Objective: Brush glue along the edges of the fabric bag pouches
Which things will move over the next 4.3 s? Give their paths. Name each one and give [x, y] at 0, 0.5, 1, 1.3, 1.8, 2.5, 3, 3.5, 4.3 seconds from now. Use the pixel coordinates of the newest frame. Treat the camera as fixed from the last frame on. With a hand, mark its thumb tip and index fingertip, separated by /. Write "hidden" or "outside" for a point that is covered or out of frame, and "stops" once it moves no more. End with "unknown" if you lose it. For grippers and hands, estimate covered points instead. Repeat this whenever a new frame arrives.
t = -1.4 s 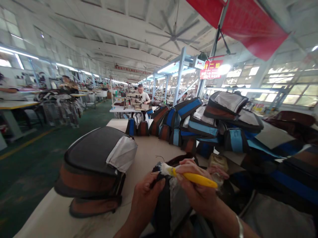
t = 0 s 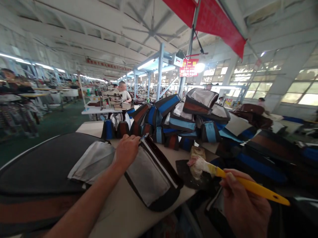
yellow-handled glue brush: [238, 181] [226, 185] [191, 173] [176, 166] [187, 167] [180, 172] [168, 182] [186, 168] [179, 177]
brown and black pouch with pale pink lining: [152, 173] [149, 163] [148, 175] [148, 183] [149, 183] [148, 186] [146, 186] [141, 188] [137, 188]
left hand: [141, 141]/[142, 140] [151, 177]/[146, 165] [156, 176]/[156, 180] [157, 181]/[157, 185] [155, 183]/[156, 186] [162, 200]/[163, 203] [161, 201]/[161, 203] [130, 196]/[128, 193] [132, 201]/[135, 193]
right hand: [232, 175]/[229, 173] [220, 179]/[218, 181] [184, 169]/[185, 171] [168, 162]/[172, 167] [176, 164]/[178, 169] [170, 171]/[175, 176] [163, 182]/[168, 186] [180, 165]/[182, 169] [174, 173]/[174, 177]

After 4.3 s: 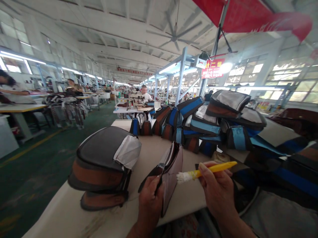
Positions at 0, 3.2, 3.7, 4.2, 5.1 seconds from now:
yellow-handled glue brush: [207, 171] hidden hidden [290, 220] [228, 171]
brown and black pouch with pale pink lining: [165, 176] [157, 137] stops
brown and light blue pouch with patterned lining: [104, 157] [110, 163] [114, 125] [166, 187] [165, 182]
left hand: [162, 184]/[164, 179] [108, 178]/[103, 182] [73, 122]/[75, 137] [167, 214]/[166, 215] [167, 205]/[165, 192]

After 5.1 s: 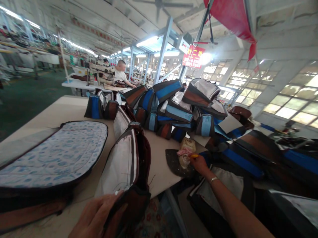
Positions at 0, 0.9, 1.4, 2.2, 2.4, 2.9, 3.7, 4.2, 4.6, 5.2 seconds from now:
yellow-handled glue brush: [192, 156] [203, 162] [214, 174] [179, 187] [189, 176] [185, 192] [164, 184] [164, 222] [137, 210] [138, 224]
brown and light blue pouch with patterned lining: [125, 178] [124, 176] [130, 184] [131, 181] [129, 182] [129, 185] [128, 185] [126, 205] [120, 201] [113, 229]
left hand: [122, 211]/[122, 193] [138, 194]/[142, 181] [147, 186]/[153, 174] [144, 184]/[147, 174] [138, 183]/[142, 171] [151, 198]/[153, 198] [154, 205]/[156, 210] [97, 215]/[100, 210] [91, 223]/[90, 200] [108, 199]/[109, 208]
right hand: [187, 156]/[188, 157] [202, 157]/[201, 164] [202, 168]/[199, 166] [173, 182]/[169, 182] [180, 174]/[178, 172] [175, 189]/[173, 192] [159, 182]/[159, 184] [173, 202]/[169, 210] [153, 194]/[148, 194] [135, 215]/[122, 224]

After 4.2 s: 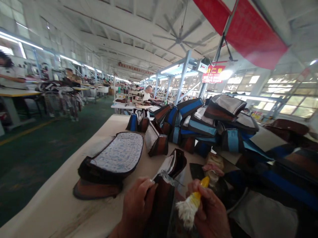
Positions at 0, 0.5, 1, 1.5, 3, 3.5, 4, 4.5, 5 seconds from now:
yellow-handled glue brush: [196, 197] [179, 181] [183, 180] [180, 198] hidden [257, 212] [254, 213] [214, 191] [215, 189]
brown and light blue pouch with patterned lining: [168, 185] [164, 182] [164, 193] [166, 194] [174, 184] [172, 181] stops
left hand: [152, 186]/[154, 184] [149, 190]/[148, 176] [160, 175]/[160, 181] [159, 175]/[159, 181] [186, 224]/[172, 206] [179, 203]/[178, 210] [177, 201]/[177, 202] [180, 187]/[182, 188] [180, 186]/[182, 185]
right hand: [202, 186]/[199, 191] [188, 173]/[184, 175] [180, 177]/[176, 176] [175, 188]/[169, 188] unknown

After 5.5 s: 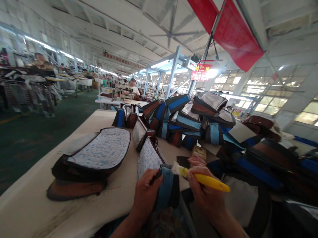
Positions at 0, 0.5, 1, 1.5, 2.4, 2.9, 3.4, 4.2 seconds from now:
yellow-handled glue brush: [201, 178] [187, 158] [172, 157] [181, 147] [171, 152] [178, 160] [187, 170] [165, 165]
brown and light blue pouch with patterned lining: [157, 172] [156, 174] [155, 174] [154, 173] [154, 176] [146, 183] [138, 190] [151, 197]
left hand: [162, 177]/[163, 176] [162, 179]/[163, 182] [162, 181]/[163, 186] [162, 180]/[166, 180] [163, 186]/[164, 190] unknown
right hand: [191, 172]/[189, 172] [183, 159]/[184, 163] [169, 154]/[170, 159] [172, 148]/[173, 154] [165, 156]/[169, 160] unknown

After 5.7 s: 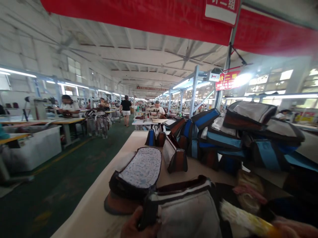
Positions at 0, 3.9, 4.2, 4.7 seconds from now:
yellow-handled glue brush: hidden [260, 191] [266, 191] [272, 196]

